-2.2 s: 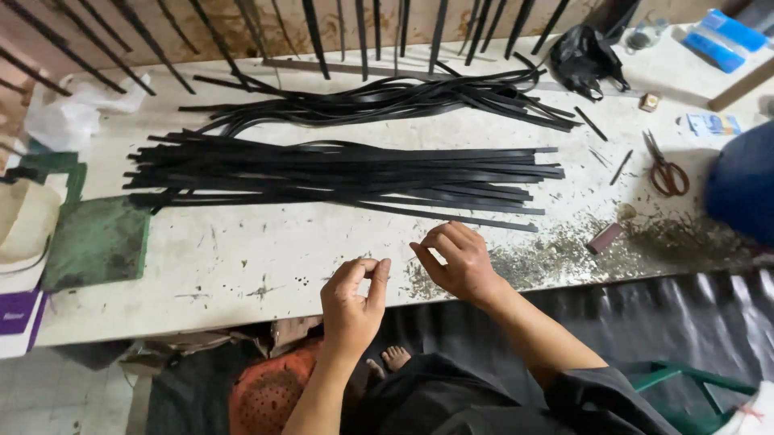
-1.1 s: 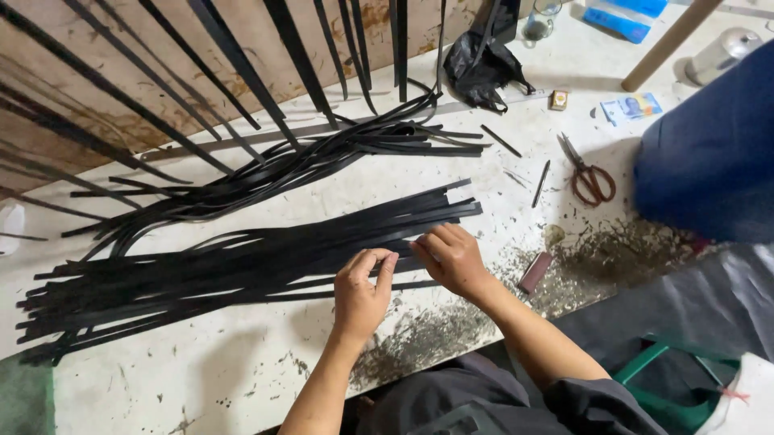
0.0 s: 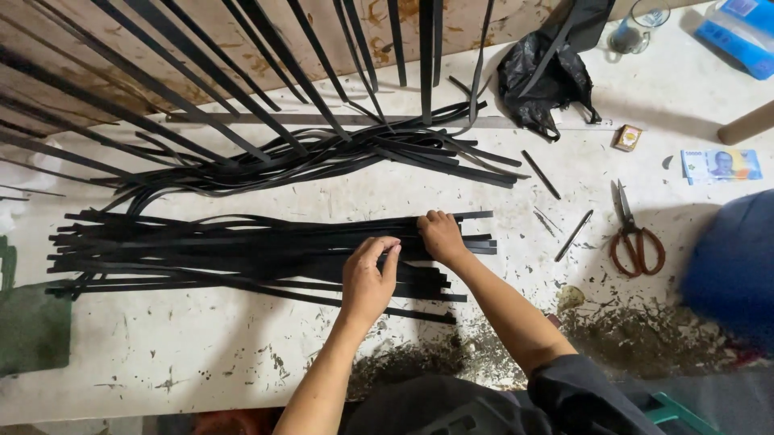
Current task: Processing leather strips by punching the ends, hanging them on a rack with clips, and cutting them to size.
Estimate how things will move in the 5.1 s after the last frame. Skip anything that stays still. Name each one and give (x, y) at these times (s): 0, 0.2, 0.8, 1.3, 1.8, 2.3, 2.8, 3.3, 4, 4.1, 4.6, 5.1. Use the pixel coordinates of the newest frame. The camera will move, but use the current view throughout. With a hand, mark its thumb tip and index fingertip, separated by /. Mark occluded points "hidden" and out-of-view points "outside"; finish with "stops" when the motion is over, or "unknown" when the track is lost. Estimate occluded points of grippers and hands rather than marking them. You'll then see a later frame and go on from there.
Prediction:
black leather strip: hidden (412, 233) (407, 309) (389, 372) (500, 422) outside outside outside outside outside outside (770, 258)
left hand: (398, 246)/(400, 240) (400, 248)/(401, 242) (400, 319)/(405, 314) (366, 376)/(373, 388) (476, 426)/outside outside outside outside outside outside outside outside
right hand: (422, 231)/(423, 226) (430, 235)/(429, 234) (447, 310)/(449, 307) (442, 383)/(446, 372) (551, 430)/(560, 425) outside outside outside outside outside outside outside

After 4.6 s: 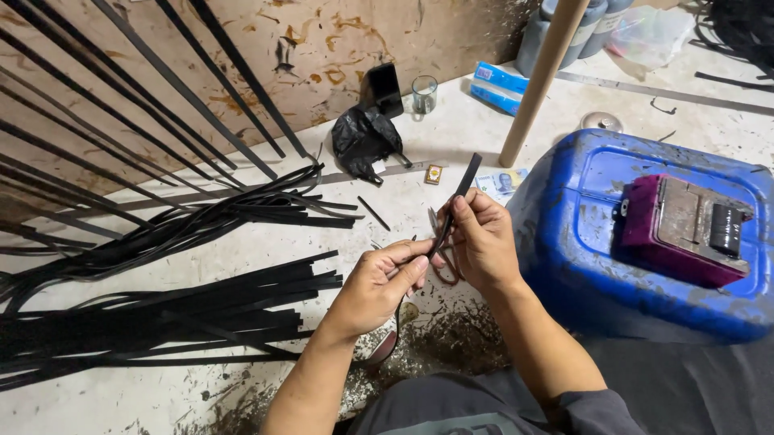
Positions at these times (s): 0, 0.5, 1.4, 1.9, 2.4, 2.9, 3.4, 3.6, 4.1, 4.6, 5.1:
black leather strip: (437, 242) (404, 240) (380, 244) (379, 244) (378, 242) (375, 238) (370, 235) (370, 235) (367, 233) (364, 231) (360, 236)
scissors with red-brown handles: (441, 249) (441, 249) (442, 246) (435, 275) (433, 277) (427, 276) (422, 271) (419, 270) (416, 266) (419, 242) (436, 253)
left hand: (419, 263)/(433, 245) (404, 243)/(412, 226) (380, 240)/(371, 228) (381, 255)/(368, 236) (382, 254)/(369, 236) (381, 253)/(366, 234) (379, 251)/(365, 233) (377, 252)/(362, 235) stops
right hand: (454, 197)/(451, 218) (418, 231)/(423, 206) (437, 269)/(448, 234) (428, 300)/(440, 260) (433, 302)/(440, 263) (427, 300)/(436, 260) (426, 291)/(433, 256) (423, 294)/(432, 256) (425, 290)/(430, 255) (425, 267)/(432, 231) (445, 271)/(445, 247)

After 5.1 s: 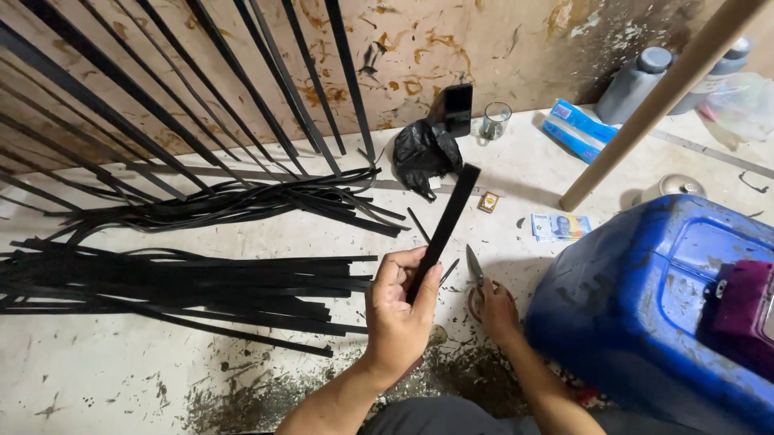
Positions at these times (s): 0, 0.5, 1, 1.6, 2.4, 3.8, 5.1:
black leather strip: (432, 254) (451, 267) (440, 273) (383, 291) (411, 286) (449, 304) (477, 298)
scissors with red-brown handles: (480, 282) (463, 291) stops
left hand: (440, 273)/(430, 255) (450, 279)/(444, 261) (441, 277)/(436, 266) (384, 294)/(367, 277) (417, 293)/(396, 280) (410, 304)/(428, 299) (406, 290)/(441, 284)
right hand: (480, 300)/(485, 276) (492, 275)/(469, 260) (431, 323)/(432, 294) (445, 299)/(441, 295) (422, 295)/(422, 294) (480, 316)/(476, 299) (517, 324)/(518, 301)

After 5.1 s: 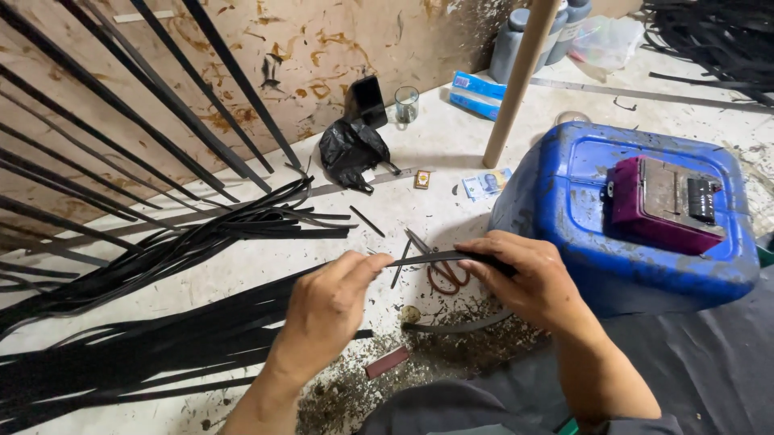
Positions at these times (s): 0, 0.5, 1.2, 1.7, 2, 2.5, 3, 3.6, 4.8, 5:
black leather strip: (423, 259) (428, 258) (423, 254) (430, 254) (452, 255) (505, 256) (631, 224) (742, 203) (453, 279) (414, 272)
left hand: (360, 274)/(390, 257) (390, 265)/(411, 252) (385, 257)/(396, 259) (391, 254)/(402, 262) (432, 256)/(450, 256) (492, 253)/(503, 256) (604, 227)/(613, 223) (697, 216)/(742, 196) (427, 293)/(442, 276) (394, 283)/(405, 278)
right hand: (462, 269)/(457, 248) (458, 268)/(453, 253) (485, 257)/(482, 245) (489, 260)/(487, 249) (477, 269)/(476, 255) (525, 265)/(520, 255) (681, 243)/(667, 229) (762, 216)/(746, 209) (509, 279)/(512, 270) (488, 246)/(474, 257)

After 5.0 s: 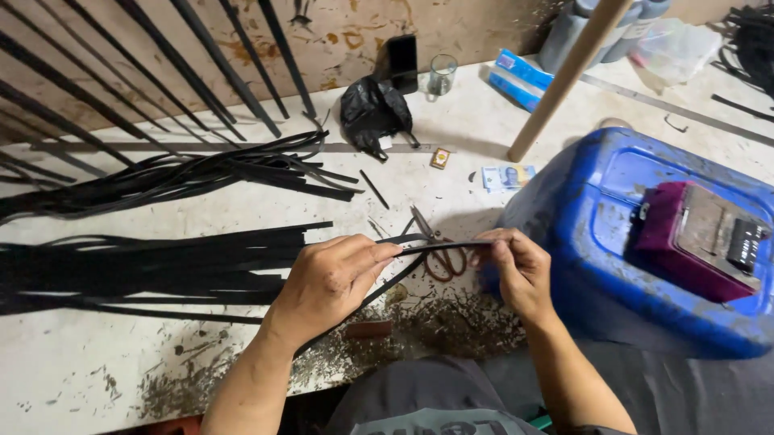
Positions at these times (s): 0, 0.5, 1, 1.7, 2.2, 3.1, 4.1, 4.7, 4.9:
black leather strip: (411, 250) (382, 235) (382, 241) (372, 257) (370, 267) (376, 275) (374, 273) (372, 270) (378, 265)
scissors with red-brown handles: (435, 243) (430, 238) (446, 239) (466, 291) (478, 295) (473, 301) (470, 299) (473, 281) (465, 261)
left hand: (387, 256)/(400, 254) (377, 243)/(383, 239) (370, 241)/(375, 243) (360, 254)/(370, 260) (311, 320)/(374, 282) (374, 268)/(372, 275) (372, 271)/(373, 273) (369, 270)/(368, 267) (344, 258)/(380, 261)
right hand: (495, 240)/(477, 247) (438, 264)/(445, 240) (445, 264)/(450, 238) (471, 308)/(464, 276) (480, 309)/(477, 275) (474, 317)/(472, 281) (473, 316)/(469, 279) (480, 302)/(473, 266) (469, 291)/(464, 253)

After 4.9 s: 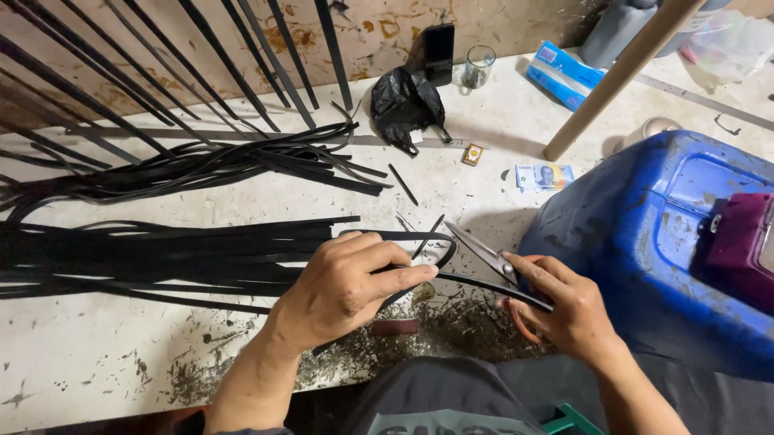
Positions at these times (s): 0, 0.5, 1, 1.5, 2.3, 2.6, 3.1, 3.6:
black leather strip: (429, 273) (434, 263) (454, 256) (468, 264) outside outside outside outside
scissors with red-brown handles: (505, 267) (475, 241) (474, 244) (494, 262) stops
left hand: (392, 264)/(432, 269) (411, 268)/(432, 258) (430, 262)/(453, 247) (452, 270)/(473, 255) outside outside outside outside
right hand: (510, 300)/(508, 259) (469, 262)/(484, 237) (461, 276)/(476, 247) (579, 278)/(576, 272) outside outside outside outside

